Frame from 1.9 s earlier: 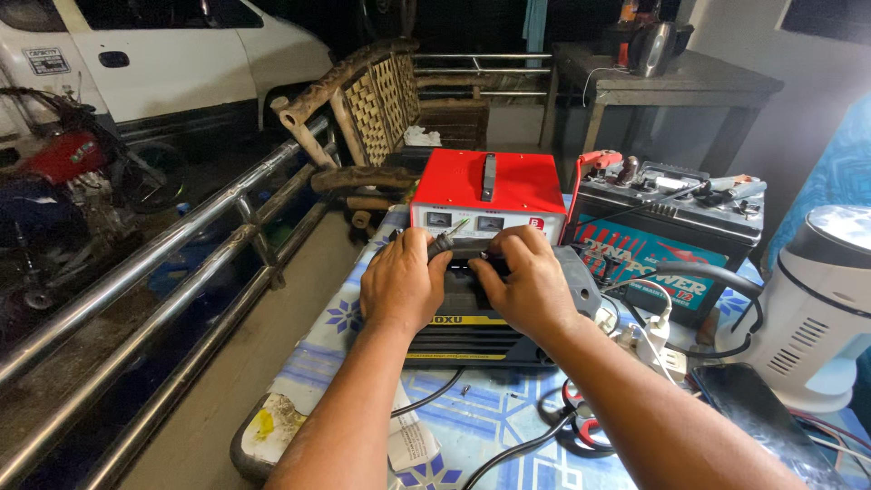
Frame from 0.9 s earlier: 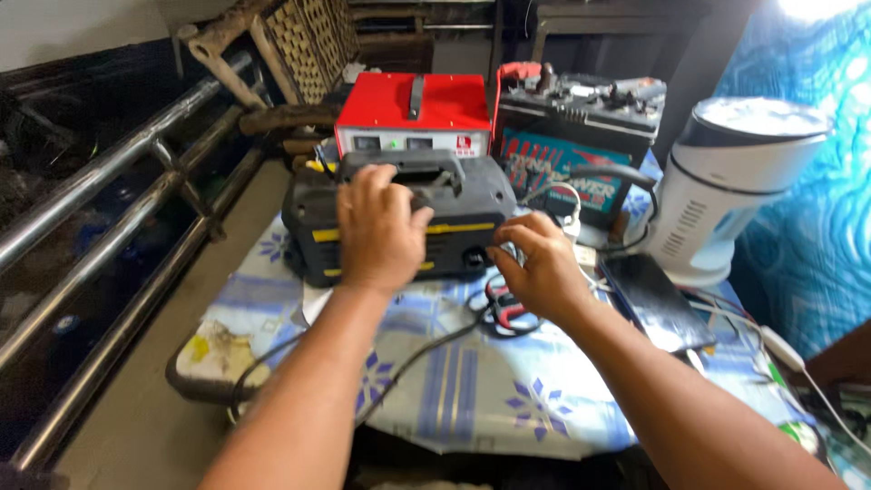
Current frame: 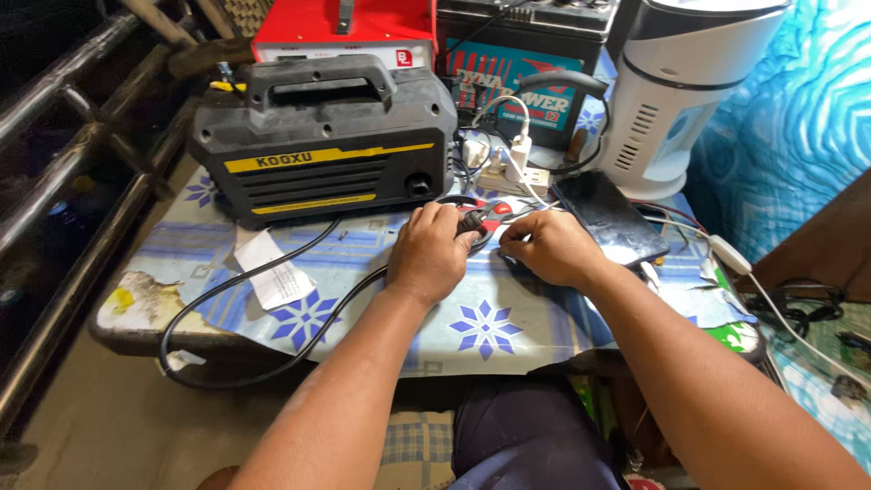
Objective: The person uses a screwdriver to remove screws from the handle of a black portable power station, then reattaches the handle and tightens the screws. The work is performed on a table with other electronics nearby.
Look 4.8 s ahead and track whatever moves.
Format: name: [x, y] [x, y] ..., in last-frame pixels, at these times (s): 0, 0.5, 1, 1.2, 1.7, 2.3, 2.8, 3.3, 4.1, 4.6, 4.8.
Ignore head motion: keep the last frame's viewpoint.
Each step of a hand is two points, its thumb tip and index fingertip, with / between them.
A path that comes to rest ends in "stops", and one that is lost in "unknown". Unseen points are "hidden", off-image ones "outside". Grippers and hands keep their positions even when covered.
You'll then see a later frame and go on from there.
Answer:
black and yellow KOOXU power station: [324, 147] [324, 147] [324, 147] [302, 120] [310, 112] [313, 128] [311, 127] [313, 127] [314, 113] stops
black-handled screwdriver: [472, 222] [375, 154] [369, 112] [371, 106] [371, 103] [367, 107] [371, 105] [375, 108] [373, 94] stops
left hand: [476, 237]/[459, 225] [381, 167]/[371, 155] [368, 123]/[357, 120] [375, 115]/[363, 121] [376, 111]/[363, 118] [375, 106]/[363, 116] [377, 104]/[372, 122] [378, 103]/[381, 124] [382, 104]/[366, 116] [378, 101]/[355, 96] [377, 85]/[378, 115]
right hand: [504, 250]/[503, 243] [488, 200]/[484, 194] [395, 94]/[397, 60] [396, 90]/[389, 68] [398, 83]/[386, 65] [400, 92]/[388, 79] [399, 102]/[393, 94] [401, 94]/[390, 85] [401, 82]/[391, 69] stops

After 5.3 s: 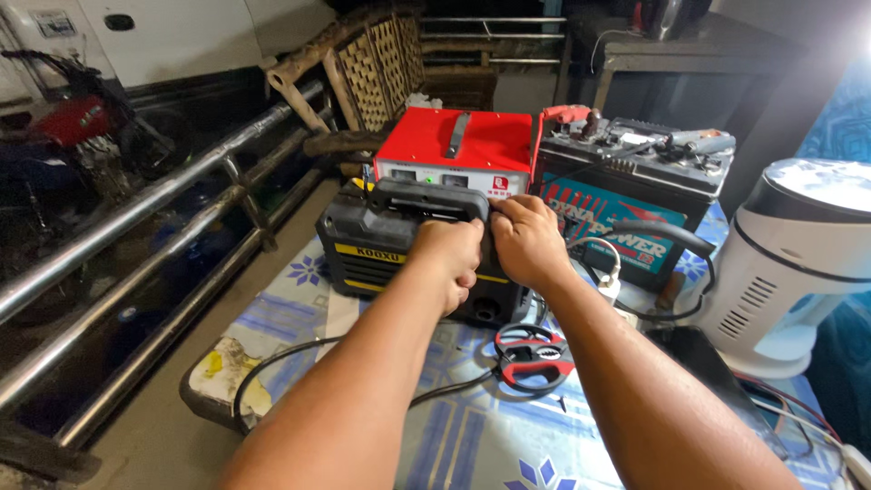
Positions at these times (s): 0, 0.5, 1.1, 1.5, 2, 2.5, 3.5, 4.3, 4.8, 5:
left hand: [482, 220]/[481, 245] [479, 232]/[466, 242] [485, 235]/[470, 226] [467, 233]/[454, 240] [473, 229]/[465, 236] [480, 226]/[468, 236] [469, 244]/[460, 234] [452, 251]/[449, 234] [452, 250]/[449, 235] [456, 244]/[453, 234]

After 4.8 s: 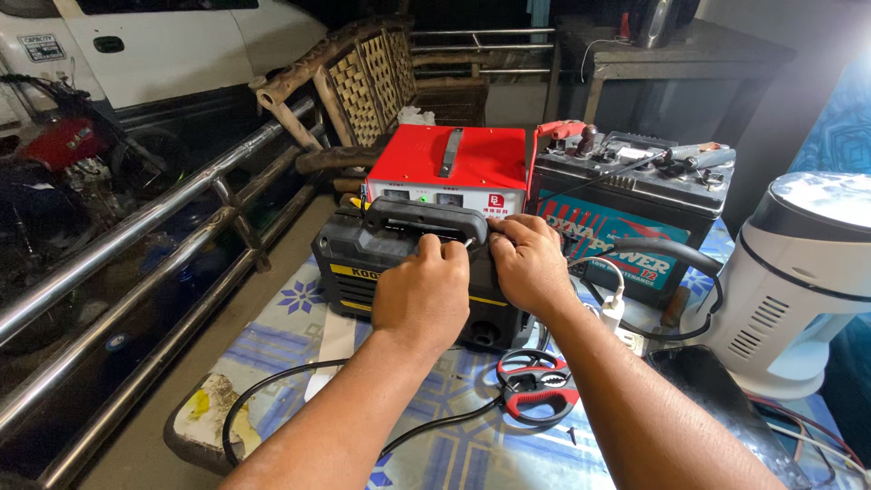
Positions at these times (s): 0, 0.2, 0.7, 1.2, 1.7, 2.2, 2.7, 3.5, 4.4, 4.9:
left hand: [449, 276]/[445, 260] [453, 270]/[449, 260] [454, 271]/[449, 263] [465, 271]/[458, 261] [464, 267]/[451, 268] [462, 265]/[455, 253] [472, 254]/[464, 254] [470, 250]/[445, 252] [471, 254]/[465, 256] [474, 247]/[462, 255]

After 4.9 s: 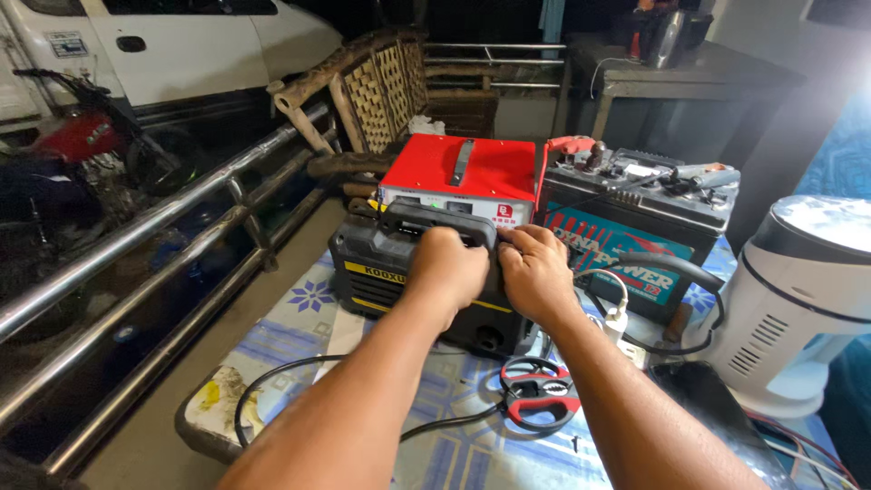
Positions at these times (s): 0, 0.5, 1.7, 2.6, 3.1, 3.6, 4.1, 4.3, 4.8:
black-handled screwdriver: hidden hidden [480, 252] [465, 274] [426, 205] [427, 202] [449, 234] [462, 258] [469, 264]
left hand: [485, 255]/[473, 263] [482, 264]/[471, 260] [480, 257]/[460, 255] [468, 252]/[469, 279] [466, 208]/[452, 215] [455, 218]/[452, 220] [457, 239]/[438, 242] [456, 276]/[447, 266] [456, 290]/[454, 277]
right hand: [508, 250]/[503, 236] [507, 248]/[503, 234] [506, 248]/[502, 235] [504, 262]/[501, 242] [504, 246]/[500, 243] [505, 242]/[495, 236] [500, 252]/[497, 227] [495, 251]/[490, 225] [496, 245]/[488, 225]

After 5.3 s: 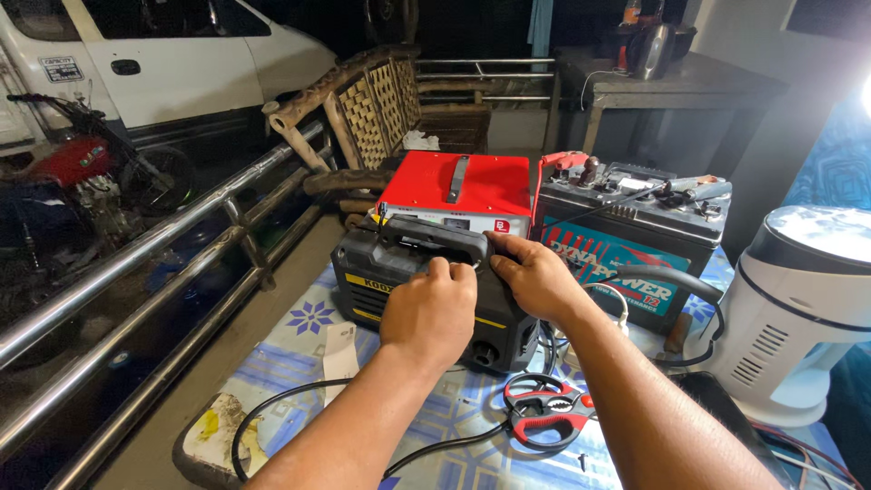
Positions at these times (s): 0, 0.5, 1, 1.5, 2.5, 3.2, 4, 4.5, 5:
black-handled screwdriver: [471, 269] [473, 266] [473, 267] [451, 290] [462, 290] [460, 286] [461, 277] [473, 270] [470, 272]
left hand: [455, 293]/[452, 276] [455, 291]/[455, 274] [455, 293]/[455, 273] [447, 305]/[443, 281] [457, 306]/[455, 283] [454, 302]/[451, 279] [446, 299]/[444, 291] [465, 302]/[457, 289] [476, 283]/[453, 272]
right hand: [493, 259]/[486, 237] [494, 260]/[487, 237] [495, 260]/[489, 236] [492, 263]/[487, 239] [490, 288]/[486, 282] [499, 264]/[489, 264] [492, 267]/[488, 244] stops

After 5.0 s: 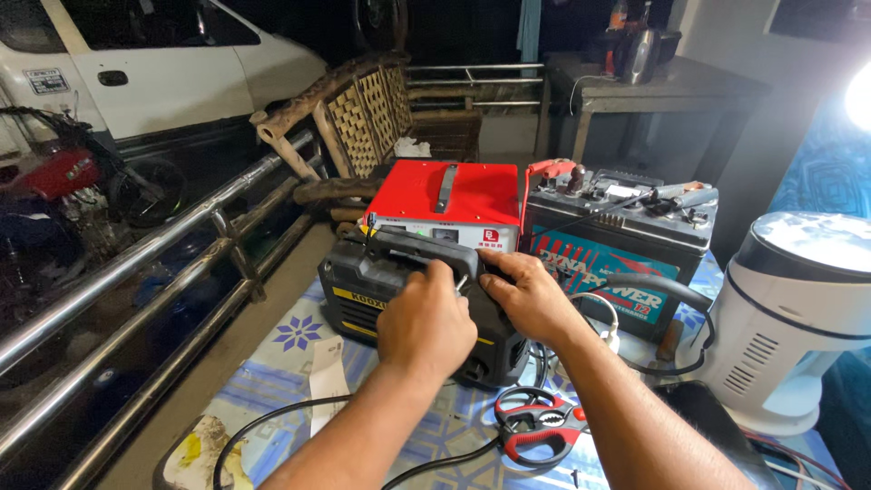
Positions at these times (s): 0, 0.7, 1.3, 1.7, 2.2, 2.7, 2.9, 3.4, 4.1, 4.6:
left hand: [465, 296]/[441, 285] [468, 302]/[451, 294] [462, 299]/[452, 287] [459, 286]/[446, 305] [467, 284]/[452, 295] [469, 285]/[451, 301] [457, 284]/[437, 309] [465, 283]/[448, 297] [463, 283]/[447, 307] [467, 284]/[451, 298]

